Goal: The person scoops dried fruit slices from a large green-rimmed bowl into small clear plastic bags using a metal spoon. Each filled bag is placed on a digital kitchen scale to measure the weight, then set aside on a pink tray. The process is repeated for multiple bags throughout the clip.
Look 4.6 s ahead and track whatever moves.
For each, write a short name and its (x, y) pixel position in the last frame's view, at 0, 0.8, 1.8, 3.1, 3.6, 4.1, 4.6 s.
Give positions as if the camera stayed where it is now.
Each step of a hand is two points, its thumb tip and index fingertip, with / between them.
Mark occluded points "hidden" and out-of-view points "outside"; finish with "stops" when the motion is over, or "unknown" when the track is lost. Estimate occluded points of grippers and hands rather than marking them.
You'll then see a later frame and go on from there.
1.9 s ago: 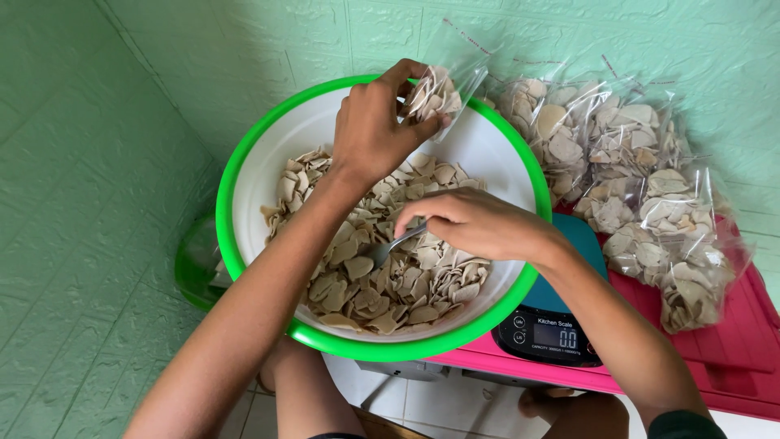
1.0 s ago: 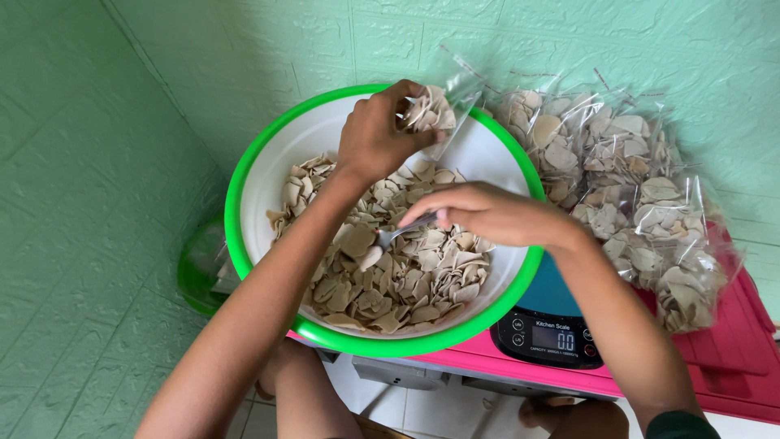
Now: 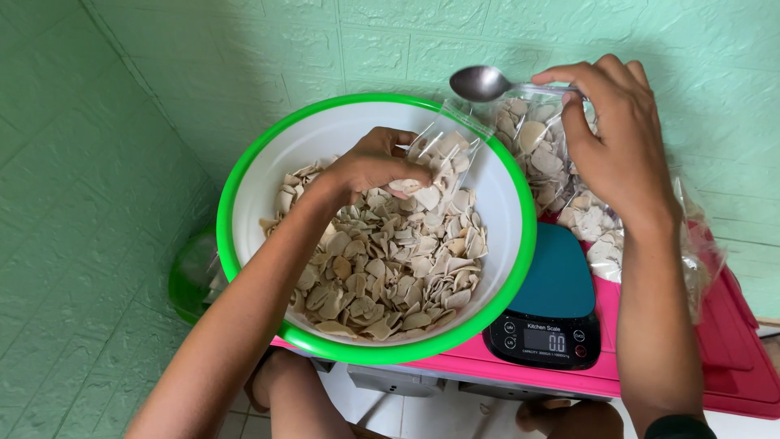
metal spoon: (509, 87) (520, 156) (598, 282) (567, 251) (475, 107) (461, 140) (461, 99)
small clear bag of dried slices: (439, 162) (493, 148) (538, 272) (518, 210) (406, 148) (406, 158) (385, 141)
left hand: (428, 183)/(423, 147) (465, 171)/(472, 137) (424, 159)/(417, 170) (486, 209)/(486, 172) (421, 184)/(420, 144) (412, 195)/(426, 156) (398, 166)/(398, 136)
right hand: (574, 99)/(537, 76) (541, 135)/(543, 127) (594, 245)/(593, 238) (542, 158)/(535, 158) (529, 99)/(498, 89) (500, 127)/(477, 126) (510, 84)/(490, 87)

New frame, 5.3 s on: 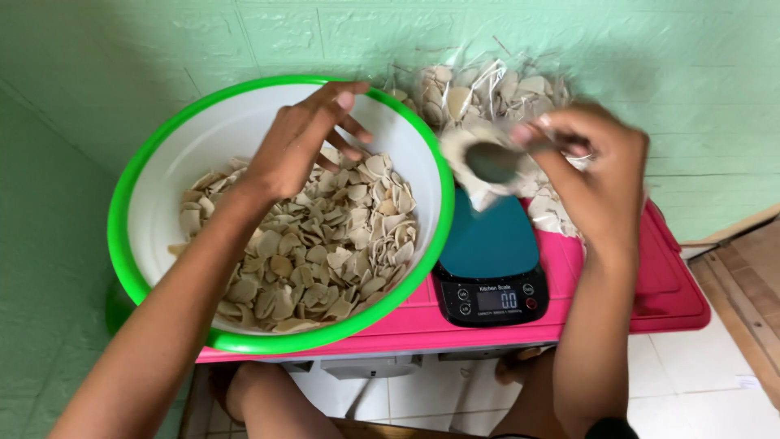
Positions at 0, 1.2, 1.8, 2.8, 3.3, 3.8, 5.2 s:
metal spoon: (512, 155) (578, 268) (614, 245) (603, 146) (426, 131) (385, 229) (438, 158)
small clear bag of dried slices: (481, 161) (483, 232) (560, 192) (537, 147) stops
left hand: (341, 94)/(367, 87) (361, 138)/(367, 127) (374, 152)/(378, 140) (385, 93)/(384, 46) (38, 166)/(88, 134) (284, 241)/(232, 241) (188, 118)/outside
right hand: (517, 130)/(527, 139) (556, 226)/(543, 232) (588, 189)/(579, 185) (603, 76)/(603, 56) (291, 75)/(264, 82) (243, 142)/(238, 165) (333, 116)/(253, 67)

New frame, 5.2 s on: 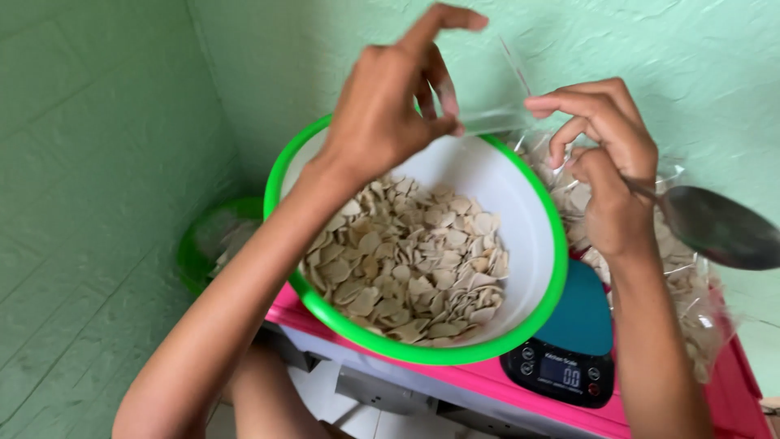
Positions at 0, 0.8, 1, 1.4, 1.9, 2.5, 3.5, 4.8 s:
metal spoon: (676, 207) (705, 239) (685, 242) (651, 269) (627, 157) (656, 157) (442, 266) (532, 210)
small clear bag of dried slices: (487, 83) (535, 153) (531, 160) (502, 165) (486, 147) (446, 110) (435, 115) (450, 161)
left hand: (449, 131)/(477, 31) (503, 159)/(517, 100) (507, 162)/(518, 117) (491, 146)/(506, 143) (411, 51)/(517, 44) (372, 35)/(422, 44) (359, 60)/(407, 82) (414, 94)/(443, 129)
right hand: (581, 157)/(534, 109) (579, 185)/(550, 144) (566, 190)/(538, 145) (551, 207)/(496, 193) (522, 224)/(508, 102) (545, 160)/(493, 168) (484, 243)/(449, 262) (580, 204)/(551, 203)

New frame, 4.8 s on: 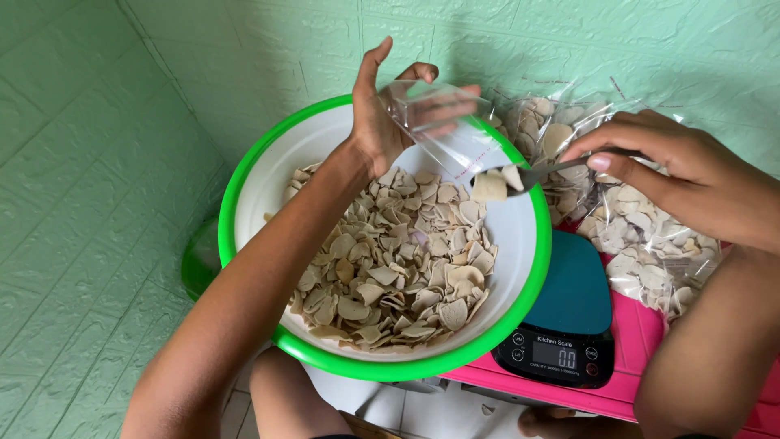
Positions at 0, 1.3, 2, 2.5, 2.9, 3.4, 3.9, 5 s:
metal spoon: (539, 172) (460, 254) (449, 247) (534, 148) (504, 113) (468, 200) (433, 259) (444, 291)
small clear bag of dried slices: (439, 122) (375, 50) (403, 85) (427, 100) (465, 140) (351, 38) (356, 43) (368, 51)
left hand: (387, 43)/(427, 84) (297, 26)/(341, 35) (336, 44)/(376, 57) (355, 35)/(418, 64) (403, 54)/(489, 109) (260, 38)/(316, 50) (280, 30)/(326, 48) (299, 25)/(336, 44)
right hand: (596, 161)/(561, 162) (461, 240)/(459, 260) (468, 218)/(451, 235) (588, 134)/(558, 126) (557, 106)/(543, 86) (511, 191)/(487, 178) (461, 247)/(442, 259) (461, 284)/(452, 293)

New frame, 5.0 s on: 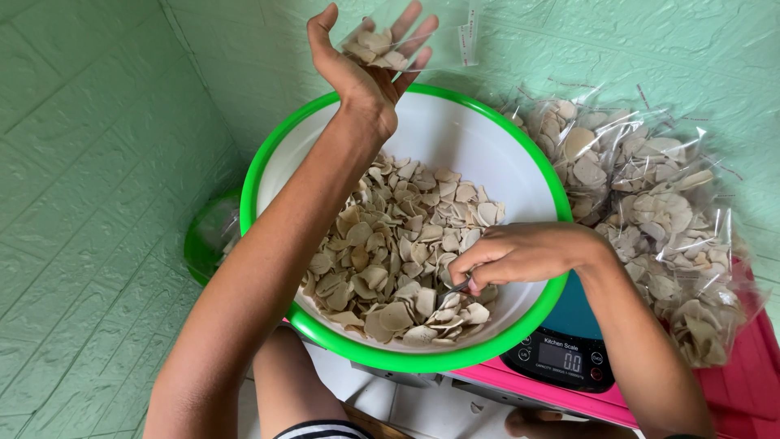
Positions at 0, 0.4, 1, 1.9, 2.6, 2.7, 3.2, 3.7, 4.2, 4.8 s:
metal spoon: (456, 290) (454, 290) (460, 299) (554, 175) (540, 194) (526, 236) (451, 267) (451, 269) (551, 207) (504, 133)
small clear bag of dried slices: (400, 43) (400, 47) (405, 55) (448, 115) (439, 97) (439, 89) (447, 113) (447, 103) (446, 138) (477, 149)
left hand: (334, 10)/(368, 33) (339, 14)/(374, 34) (349, 15)/(378, 36) (415, 50)/(464, 86) (398, 53)/(427, 69) (395, 49)/(418, 64) (405, 71)/(427, 87) (403, 60)/(426, 75) (422, 79)/(452, 108) (441, 97)/(474, 126)
right hand: (474, 284)/(463, 292) (484, 285)/(494, 292) (478, 278)/(498, 291) (608, 171)/(617, 211) (577, 182)/(562, 185) (545, 220)/(562, 264) (473, 246)/(490, 267) (465, 256)/(468, 280) (594, 192)/(559, 196) (550, 148)/(528, 131)

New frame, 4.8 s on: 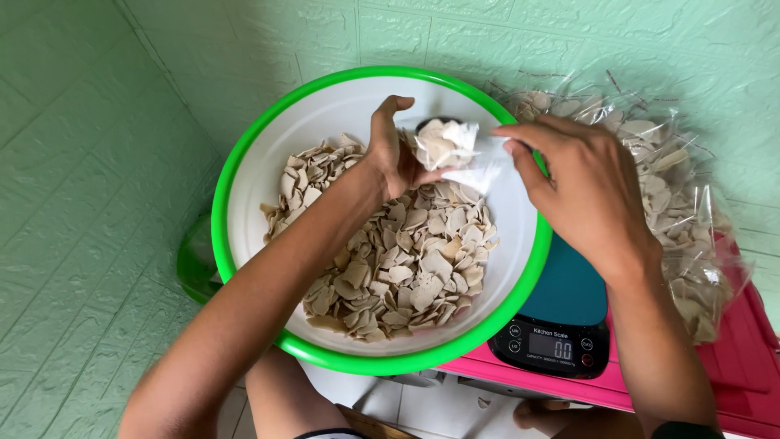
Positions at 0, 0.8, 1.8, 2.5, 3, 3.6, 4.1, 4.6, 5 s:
metal spoon: (469, 133) (454, 254) (524, 184) (527, 98) (531, 40) (592, 63) (580, 78) (646, 73) (644, 96)
small clear bag of dried slices: (451, 149) (399, 61) (424, 119) (446, 123) (488, 97) (515, 116) (525, 91) (544, 121) (557, 137)
left hand: (410, 100)/(447, 127) (342, 36)/(378, 41) (384, 73)/(419, 91) (392, 84)/(443, 103) (465, 93)/(458, 71) (511, 132)/(501, 98) (513, 112)/(508, 92) (530, 133)/(541, 97) (547, 154)/(556, 110)
right hand: (515, 145)/(493, 129) (467, 241)/(454, 259) (577, 181)/(549, 183) (567, 114)/(553, 106) (540, 76)/(535, 78) (555, 78)/(558, 53) (521, 81)/(546, 105) (572, 94)/(565, 85) (568, 125)/(576, 113)

